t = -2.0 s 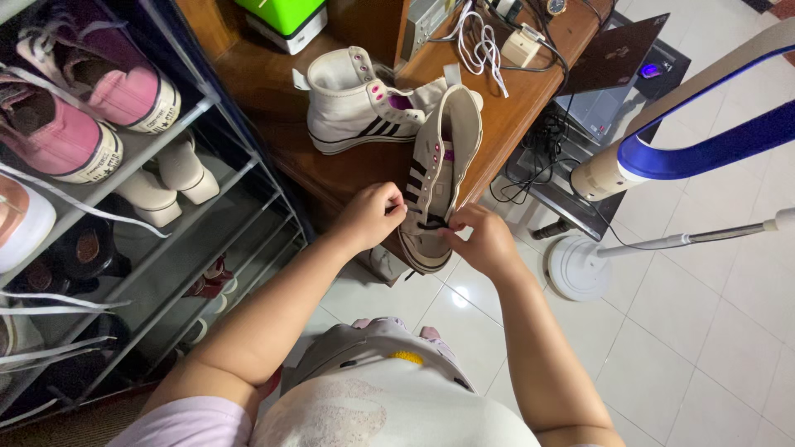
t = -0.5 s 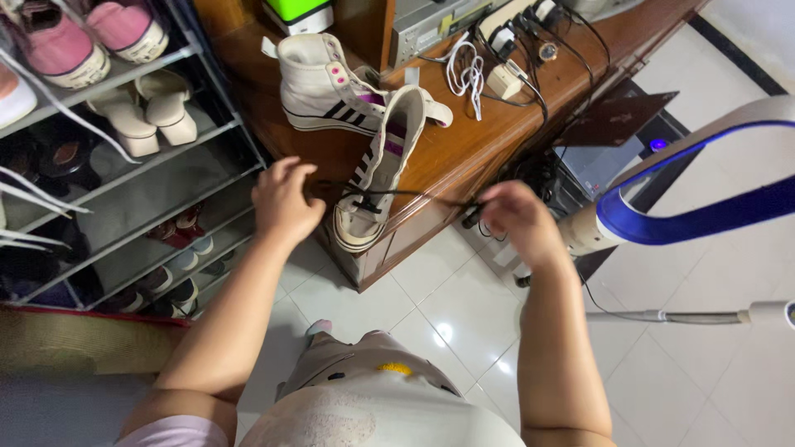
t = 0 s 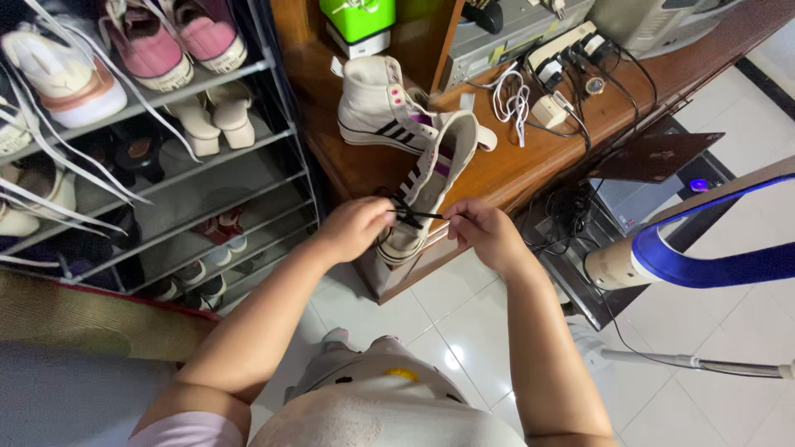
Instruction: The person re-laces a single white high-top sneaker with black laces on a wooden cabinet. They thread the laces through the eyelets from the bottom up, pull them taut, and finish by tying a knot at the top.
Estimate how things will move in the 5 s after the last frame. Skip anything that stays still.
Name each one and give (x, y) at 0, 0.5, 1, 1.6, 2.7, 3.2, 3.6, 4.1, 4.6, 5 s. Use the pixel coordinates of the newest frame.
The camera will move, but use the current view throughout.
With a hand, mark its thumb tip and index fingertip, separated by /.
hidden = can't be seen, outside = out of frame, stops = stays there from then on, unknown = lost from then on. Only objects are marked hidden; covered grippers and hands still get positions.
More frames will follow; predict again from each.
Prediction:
white high-top sneaker: (430, 189) (430, 189) (435, 186) (429, 184) (423, 180) (422, 180) (424, 175) (432, 179) (427, 178) (418, 177)
black shoelace: (416, 216) (409, 206) (417, 224) (416, 226) (410, 220) (434, 222) (429, 219) (456, 224) (425, 228) (422, 222)
left hand: (393, 216)/(388, 215) (419, 210)/(413, 214) (413, 213)/(413, 216) (417, 215)/(415, 216) (408, 184)/(416, 187) (410, 191)/(422, 194) (413, 191)/(424, 192) (420, 213)/(418, 210) (417, 210)/(417, 207) (387, 184)/(380, 181)
right hand: (452, 219)/(444, 217) (420, 202)/(419, 189) (450, 216)/(452, 217) (431, 224)/(432, 222) (431, 218)/(432, 216) (511, 209)/(528, 206) (461, 216)/(460, 209) (503, 225)/(504, 227) (432, 220)/(439, 220) (457, 206)/(455, 207)

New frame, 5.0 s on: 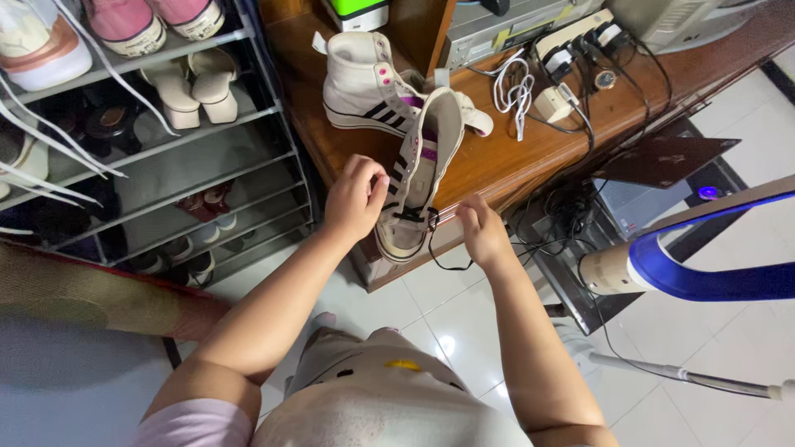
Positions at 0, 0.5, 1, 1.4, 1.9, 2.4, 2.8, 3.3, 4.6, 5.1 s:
black shoelace: (422, 220) (402, 213) (396, 202) (398, 205) (412, 216) (414, 217) (395, 207) (405, 209) (360, 181) (399, 202)
left hand: (388, 180)/(381, 176) (396, 187)/(391, 188) (394, 195)/(395, 195) (394, 197)/(390, 196) (391, 199)/(385, 195) (388, 190)/(384, 181) (320, 162)/(316, 156) (372, 169)/(366, 169) (275, 89)/(281, 105) (366, 178)/(365, 185)
right hand: (460, 205)/(458, 206) (420, 210)/(407, 184) (398, 197)/(404, 163) (407, 203)/(410, 168) (442, 206)/(433, 185) (450, 202)/(434, 186) (455, 209)/(438, 190) (456, 211)/(446, 196) (384, 210)/(394, 205) (430, 214)/(429, 205)

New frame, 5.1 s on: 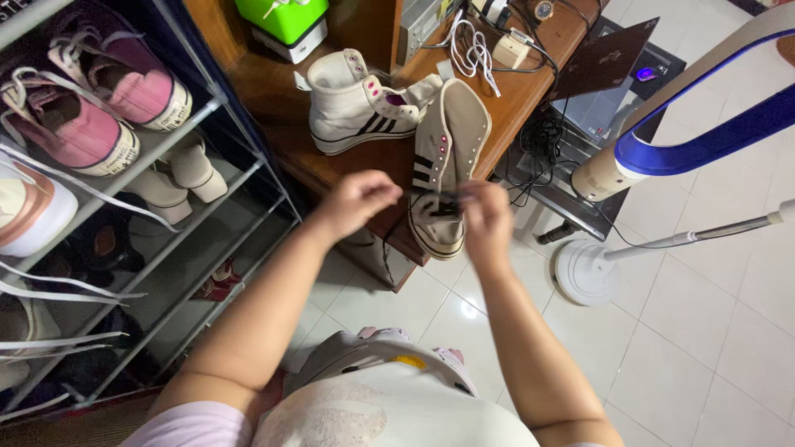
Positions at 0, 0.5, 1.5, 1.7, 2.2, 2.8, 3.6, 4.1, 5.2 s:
black shoelace: (435, 201) (452, 197) (447, 210) (453, 206) (430, 225) (416, 219) (435, 217) (447, 208) (443, 201)
left hand: (397, 193)/(394, 199) (269, 169)/(272, 177) (371, 225)/(373, 239) (361, 207)/(357, 209) (444, 192)/(439, 183) (406, 217)/(429, 206) (423, 202)/(419, 191) (449, 189)/(444, 169) (444, 180)/(435, 172)
right hand: (467, 199)/(463, 191) (518, 196)/(519, 189) (476, 218)/(474, 222) (471, 209)/(476, 180) (444, 220)/(444, 209) (412, 229)/(419, 228) (441, 236)/(443, 223) (478, 198)/(476, 183) (456, 192)/(455, 185)

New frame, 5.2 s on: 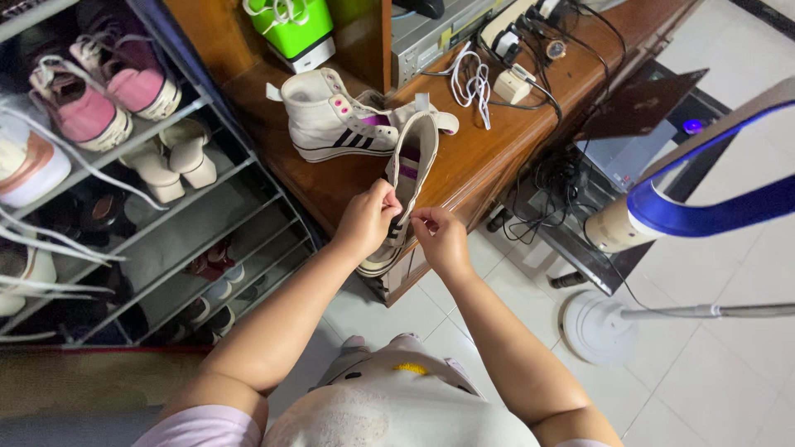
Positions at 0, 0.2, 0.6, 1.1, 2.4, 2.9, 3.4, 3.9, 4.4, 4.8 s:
white high-top sneaker: (402, 189) (397, 189) (391, 192) (391, 184) (386, 186) (374, 186) (371, 184) (376, 184) (384, 194) (384, 187)
black shoelace: (395, 227) (389, 226) (385, 228) (386, 228) (390, 219) (375, 219) (380, 227) (407, 221) (411, 216) (412, 214)
left hand: (400, 207)/(391, 198) (393, 210)/(383, 203) (389, 213)/(382, 205) (388, 205)/(384, 199) (360, 190)/(365, 184) (347, 187)/(354, 182) (349, 188)/(355, 187) (365, 207)/(373, 201) (380, 164)/(379, 163) (382, 158)/(377, 145)
right hand: (414, 221)/(415, 214) (407, 224)/(409, 219) (402, 227)/(404, 220) (396, 229)/(401, 219) (442, 192)/(430, 197) (399, 219)/(404, 211) (431, 228)/(441, 207) (441, 225)/(442, 230) (447, 219)/(445, 224) (444, 219)/(444, 223)

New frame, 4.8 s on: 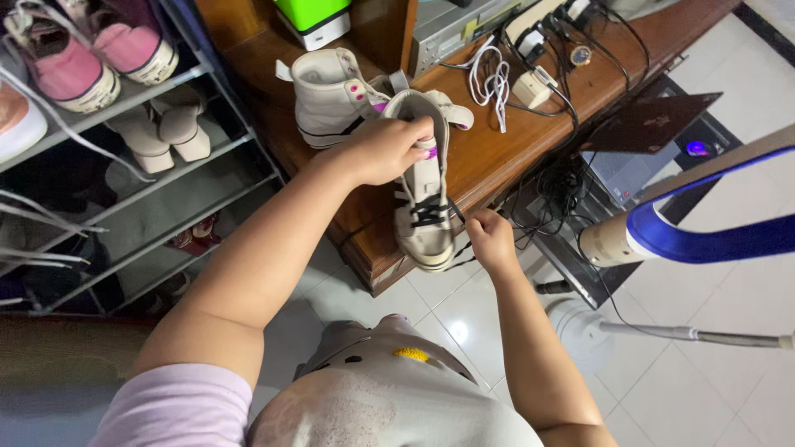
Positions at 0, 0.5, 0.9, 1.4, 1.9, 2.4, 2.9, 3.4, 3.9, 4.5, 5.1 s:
white high-top sneaker: (421, 184) (422, 195) (428, 195) (426, 195) (419, 196) (421, 177) (421, 177) (421, 177) (421, 177) (421, 177) (422, 203)
black shoelace: (439, 212) (432, 224) (429, 223) (431, 225) (431, 226) (489, 256) (475, 255) (486, 239) (463, 248) (434, 240) (414, 232)
left hand: (426, 154)/(421, 140) (429, 161)/(429, 152) (436, 188)/(427, 163) (428, 172)/(437, 171) (418, 170)/(431, 161) (479, 230)/(495, 210) (466, 266)/(461, 253) (452, 251)/(445, 252) (453, 256)/(446, 251) (397, 221)/(401, 204) (426, 191)/(434, 186)
right hand: (472, 222)/(471, 226) (468, 235)/(475, 238) (486, 209)/(484, 175) (480, 213)/(480, 195) (471, 248)/(464, 245) (495, 227)/(490, 230) (561, 208)/(560, 206) (564, 230)/(563, 217) (487, 245)/(485, 237) (538, 257)/(527, 238) (438, 216)/(439, 202)

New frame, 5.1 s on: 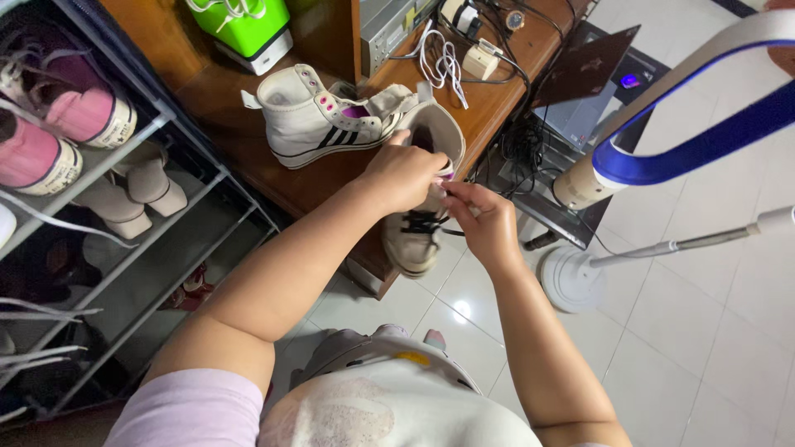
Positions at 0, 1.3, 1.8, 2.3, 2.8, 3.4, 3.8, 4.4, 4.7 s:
white high-top sneaker: (422, 192) (433, 183) (429, 180) (429, 181) (430, 177) (431, 174) (431, 169) (429, 176) (424, 184)
black shoelace: (430, 222) (458, 208) (440, 214) (424, 216) (419, 216) (430, 213) (439, 212) (440, 205) (429, 214)
left hand: (428, 180)/(434, 173) (442, 162)/(440, 152) (439, 166)/(436, 168) (399, 169)/(416, 153) (404, 169)/(401, 154) (418, 200)/(408, 193) (426, 200)/(415, 194) (361, 198)/(352, 189) (406, 206)/(393, 203)
right hand: (448, 201)/(446, 187) (465, 186)/(468, 180) (450, 196)/(452, 189) (433, 195)/(434, 187) (433, 188)/(432, 181) (428, 192)/(430, 187) (435, 191)/(430, 187) (461, 176)/(455, 171) (462, 174)/(453, 165)

